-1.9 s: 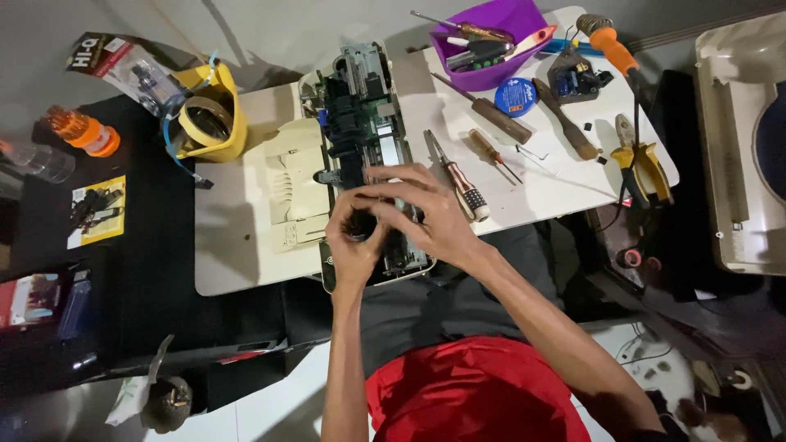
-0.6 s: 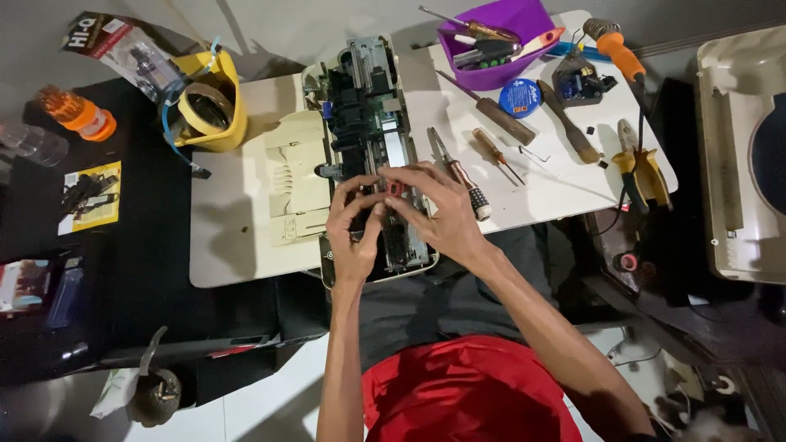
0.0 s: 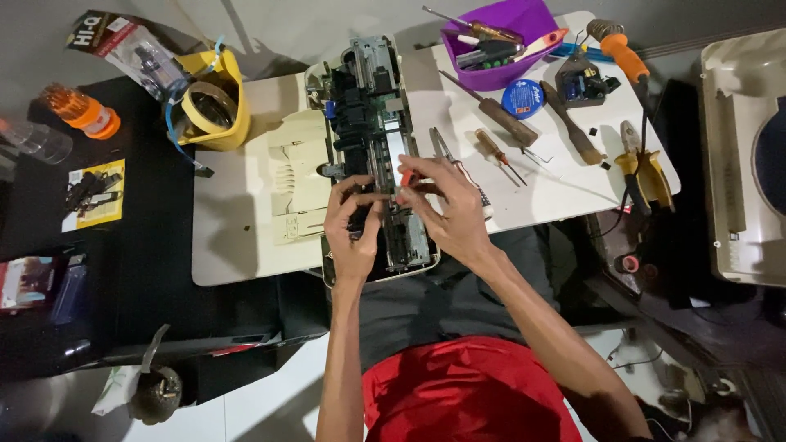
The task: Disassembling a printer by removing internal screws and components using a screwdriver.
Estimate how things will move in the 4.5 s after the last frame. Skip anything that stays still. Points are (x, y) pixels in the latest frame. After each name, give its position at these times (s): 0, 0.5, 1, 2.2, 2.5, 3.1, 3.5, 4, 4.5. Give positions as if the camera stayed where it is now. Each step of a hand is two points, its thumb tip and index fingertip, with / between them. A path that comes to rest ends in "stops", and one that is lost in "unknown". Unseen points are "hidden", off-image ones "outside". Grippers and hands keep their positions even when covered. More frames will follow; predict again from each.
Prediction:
small red-handled screwdriver: (405, 179) (503, 163) (510, 226) (492, 243) (492, 244) (491, 246) (495, 244) (511, 227) (480, 184)
left hand: (374, 198)/(386, 195) (444, 234)/(448, 230) (514, 243)/(505, 216) (390, 224)/(394, 220) (387, 223)/(388, 222) (389, 218)/(390, 222) (392, 218)/(387, 222) (402, 209)/(397, 208) (456, 188)/(449, 186)
right hand: (406, 189)/(403, 156) (519, 148)/(516, 141) (519, 232)/(523, 237) (502, 243)/(484, 237) (499, 245)/(483, 237) (498, 248)/(483, 239) (501, 247)/(485, 240) (513, 224)/(498, 227) (460, 202)/(481, 197)

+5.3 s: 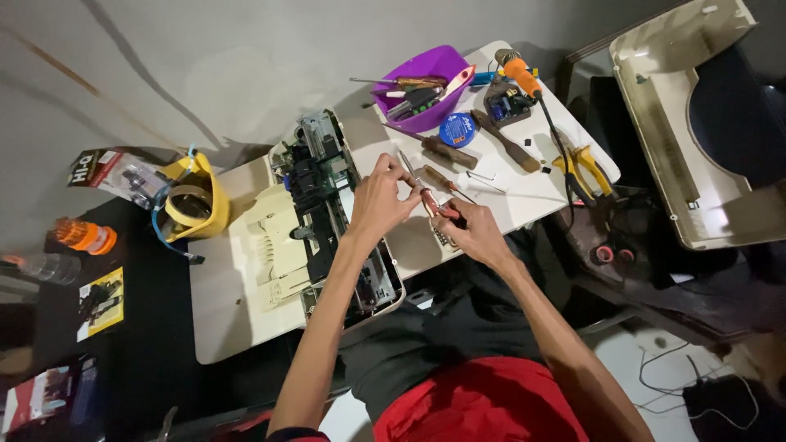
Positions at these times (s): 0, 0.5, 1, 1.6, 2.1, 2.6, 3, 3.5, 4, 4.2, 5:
small red-handled screwdriver: (450, 212) (449, 215) (451, 219) (443, 215) (447, 216) (478, 218) (503, 229) (499, 234) (500, 232) (501, 229) (506, 236)
screwdriver with stars-and-stripes handle: (430, 204) (431, 205) (428, 211) (423, 213) (420, 215) (448, 213) (472, 220) (467, 226) (462, 227) (462, 231) (472, 231)
left hand: (417, 193)/(413, 191) (413, 191)/(416, 190) (399, 193)/(406, 181) (338, 290)/(340, 286) (335, 295)/(339, 292) (413, 305)/(417, 301) (448, 208)/(441, 198) (447, 206)/(448, 201) (437, 209)/(443, 205) stops
right hand: (438, 221)/(451, 227) (437, 225)/(450, 224) (434, 232)/(448, 226) (433, 236)/(451, 225) (427, 237)/(447, 220) (458, 232)/(480, 227) (483, 243)/(498, 231) (475, 245)/(494, 237) (476, 247)/(488, 239) (476, 240)/(492, 244) (482, 242)/(496, 252)

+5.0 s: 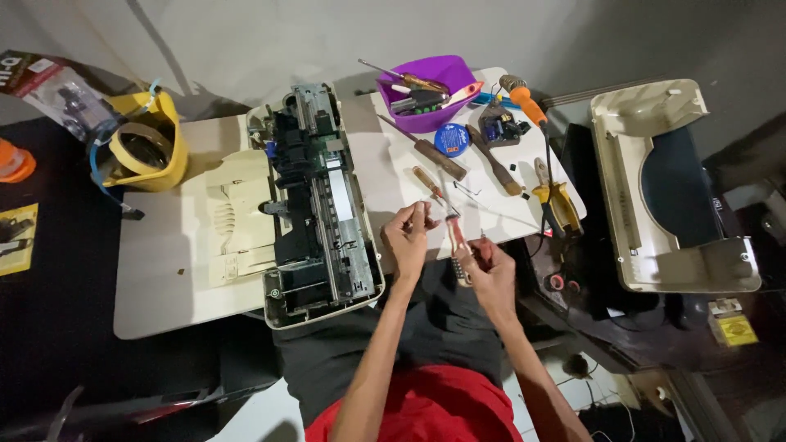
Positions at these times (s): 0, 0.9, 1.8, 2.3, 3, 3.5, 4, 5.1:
small red-handled screwdriver: (485, 249) (499, 169) (482, 202) (471, 222) (422, 232) (384, 235) (375, 227) (369, 263)
screwdriver with stars-and-stripes handle: (457, 238) (485, 160) (485, 167) stops
left hand: (423, 206)/(431, 204) (444, 214)/(435, 215) (441, 246)/(425, 226) (439, 251)/(436, 233) (400, 343)/(398, 345) (304, 270)/(314, 262) (314, 262)/(330, 256) (327, 300)/(326, 296)
right hand: (462, 251)/(473, 263) (482, 178)/(500, 175) (491, 192)/(503, 188) (462, 225)/(468, 221) (427, 234)/(412, 216) (378, 239)/(376, 227) (371, 229)/(367, 219) (359, 280)/(354, 260)

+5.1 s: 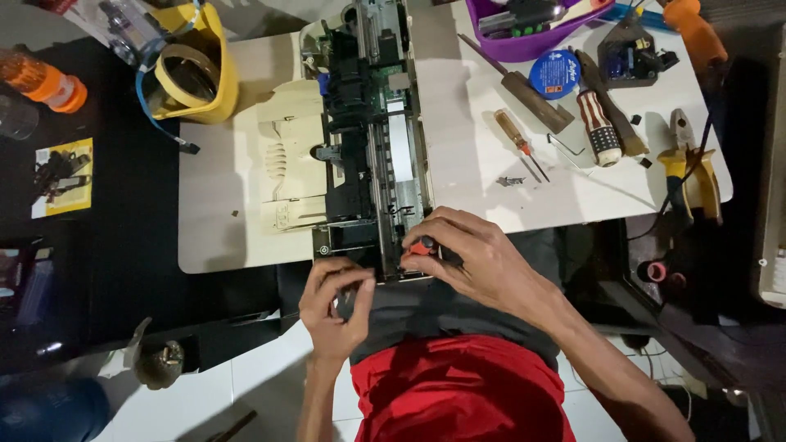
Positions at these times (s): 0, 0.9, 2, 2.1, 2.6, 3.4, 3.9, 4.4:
small red-handled screwdriver: (422, 248) (391, 269) hidden hidden hidden hidden hidden hidden
left hand: (371, 277)/(370, 274) (387, 267)/(391, 256) (400, 271)/(398, 264) (402, 271)/(400, 265) (402, 268)/(398, 263) (394, 260)/(400, 251) (399, 267)/(403, 255) (405, 267)/(398, 258)
right hand: (408, 266)/(404, 242) (374, 276)/(374, 247) (386, 288)/(367, 266) (384, 286)/(363, 264) (382, 274)/(368, 256) (397, 262)/(377, 245) (380, 273)/(359, 256) (386, 267)/(372, 254)

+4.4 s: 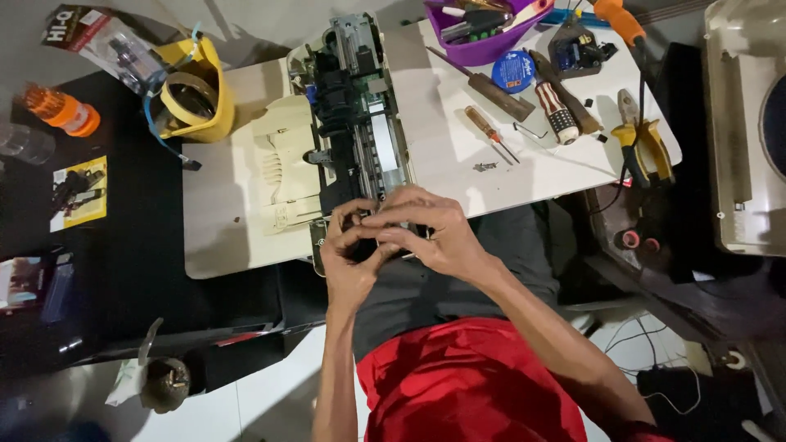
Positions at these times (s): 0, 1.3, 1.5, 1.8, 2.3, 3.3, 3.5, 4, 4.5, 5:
small red-handled screwdriver: hidden hidden hidden hidden hidden hidden hidden hidden (402, 225) (396, 241)
left hand: (398, 240)/(392, 232) (390, 236)/(387, 234) (395, 238)/(390, 233) (389, 236)/(384, 231) (391, 235)/(385, 224) (393, 243)/(393, 234) (398, 240)/(390, 234) (408, 254)/(405, 248) (407, 256)/(408, 237) (401, 246)/(399, 241)
right hand: (380, 231)/(367, 219) (373, 234)/(355, 222) (371, 235)/(360, 223) (377, 231)/(361, 218) (386, 231)/(370, 216) (377, 233)/(365, 228) (383, 233)/(366, 229) (384, 235)/(374, 227) (389, 229)/(386, 215) (376, 250)/(373, 237)

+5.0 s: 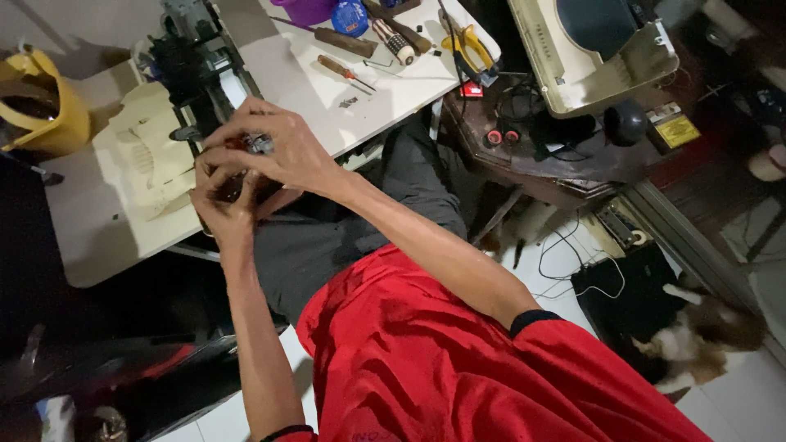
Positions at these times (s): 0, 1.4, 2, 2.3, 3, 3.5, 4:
small red-handled screwdriver: (233, 142) hidden hidden hidden (240, 140) (241, 145) (242, 156)
left hand: (258, 163)/(256, 161) (256, 167)/(248, 154) (258, 163)/(262, 166) (242, 162)/(256, 163) (274, 184)/(254, 165) (276, 186)/(248, 162) (270, 188)/(253, 143)
right hand: (215, 154)/(207, 141) (228, 160)/(214, 142) (233, 146)/(214, 133) (231, 153)/(202, 143) (232, 147)/(213, 126) (238, 152)/(219, 133) (235, 170)/(219, 147)

